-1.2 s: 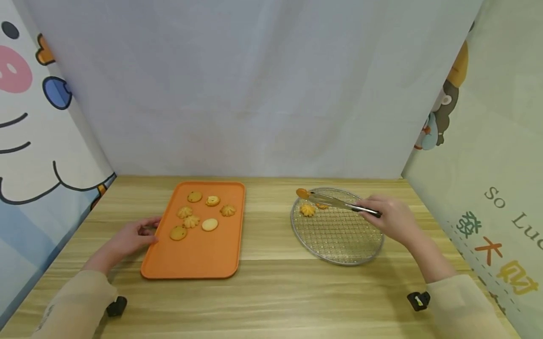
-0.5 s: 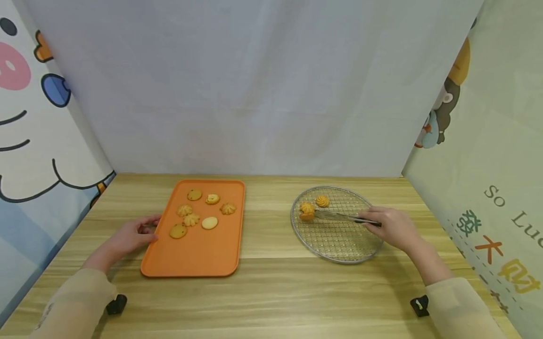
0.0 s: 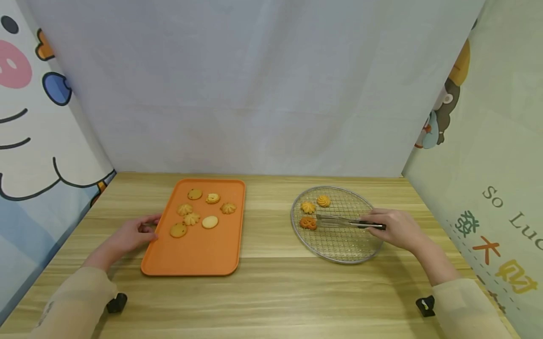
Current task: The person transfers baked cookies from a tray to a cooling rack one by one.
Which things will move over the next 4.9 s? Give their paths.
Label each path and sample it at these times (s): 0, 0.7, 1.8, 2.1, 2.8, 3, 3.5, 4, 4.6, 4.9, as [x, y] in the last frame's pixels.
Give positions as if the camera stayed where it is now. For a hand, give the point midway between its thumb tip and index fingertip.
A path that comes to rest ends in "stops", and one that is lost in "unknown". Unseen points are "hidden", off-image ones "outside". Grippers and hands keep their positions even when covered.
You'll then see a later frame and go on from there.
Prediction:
metal tongs: [346, 221] [337, 206] [299, 189] [291, 184] [262, 196] [257, 200] [251, 207] [250, 206] [251, 205] [253, 202]
right hand: [355, 221] [342, 211] [308, 193] [299, 189] [271, 197] [265, 202] [259, 207] [257, 207] [259, 206] [262, 203]

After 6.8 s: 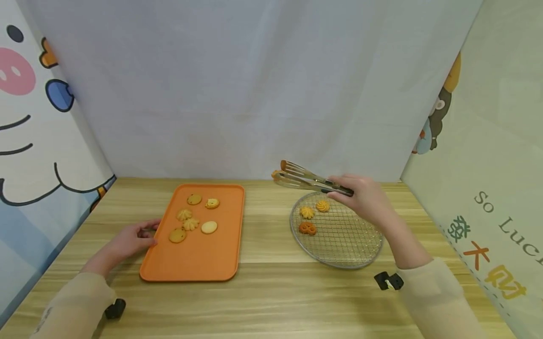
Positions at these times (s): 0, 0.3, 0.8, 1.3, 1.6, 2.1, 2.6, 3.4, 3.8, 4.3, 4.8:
metal tongs: [314, 182] [328, 184] [346, 195] [354, 208] [356, 216] [355, 219] [351, 221] [353, 217] [350, 209] [338, 199] [319, 190]
swirled flower cookie: [277, 175] [290, 175] [310, 186] [320, 199] [323, 208] [325, 216] [323, 221] stops
right hand: [321, 187] [334, 189] [351, 200] [358, 213] [359, 220] [358, 222] [355, 222] [357, 219] [355, 213] [344, 203] [326, 195]

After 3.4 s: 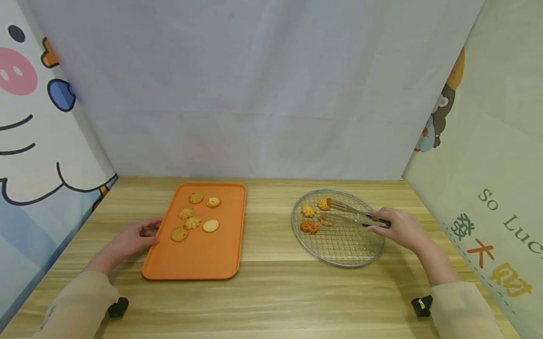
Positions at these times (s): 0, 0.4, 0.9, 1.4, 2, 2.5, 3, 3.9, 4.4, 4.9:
metal tongs: [356, 216] [352, 208] [340, 197] [320, 188] [283, 191] [254, 206] [239, 220] [233, 224] [234, 224] [238, 220]
right hand: [359, 218] [357, 211] [346, 201] [327, 193] [292, 195] [266, 208] [250, 220] [243, 223] [244, 223] [249, 220]

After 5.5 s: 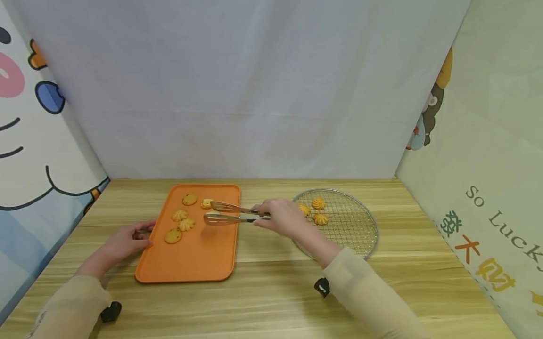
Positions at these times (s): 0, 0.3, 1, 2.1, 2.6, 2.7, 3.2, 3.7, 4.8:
metal tongs: [238, 214] [244, 208] [264, 194] [326, 182] [344, 191] [348, 193] [353, 211] [352, 226] [350, 236]
pale round cookie: [211, 216] [216, 209] [231, 195] [286, 176] [305, 184] [309, 186] [316, 205] [317, 225] [316, 238]
right hand: [250, 214] [256, 208] [275, 197] [332, 188] [350, 197] [352, 200] [356, 214] [355, 227] [353, 235]

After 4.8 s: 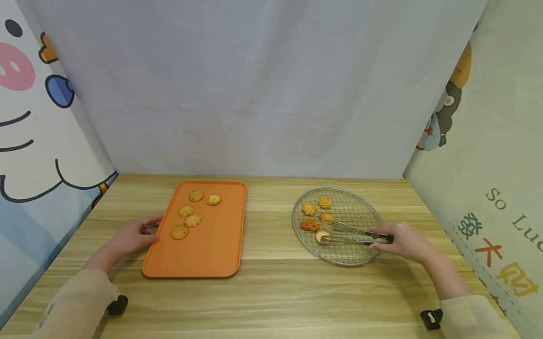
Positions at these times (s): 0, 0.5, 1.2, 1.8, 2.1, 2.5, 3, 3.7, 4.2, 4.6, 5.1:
metal tongs: [356, 235] [354, 228] [339, 206] [303, 187] [286, 184] [257, 189] [234, 196] [218, 216] [215, 220] stops
right hand: [359, 235] [359, 229] [344, 208] [311, 191] [294, 189] [269, 193] [246, 200] [230, 218] stops

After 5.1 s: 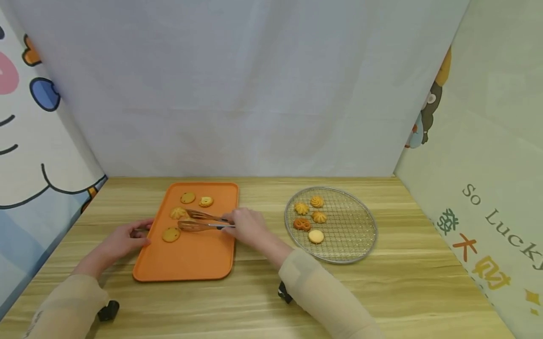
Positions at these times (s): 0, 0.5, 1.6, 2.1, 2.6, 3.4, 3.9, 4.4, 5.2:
metal tongs: [209, 222] [214, 217] [237, 201] [253, 196] [273, 190] [315, 187] [340, 196] [356, 206] [362, 223]
speckled flower cookie: [186, 223] [189, 219] [207, 203] [221, 197] [237, 190] [277, 183] [301, 192] [318, 202] [328, 222]
right hand: [221, 221] [227, 217] [250, 203] [265, 198] [283, 194] [322, 192] [344, 200] [358, 210] [364, 224]

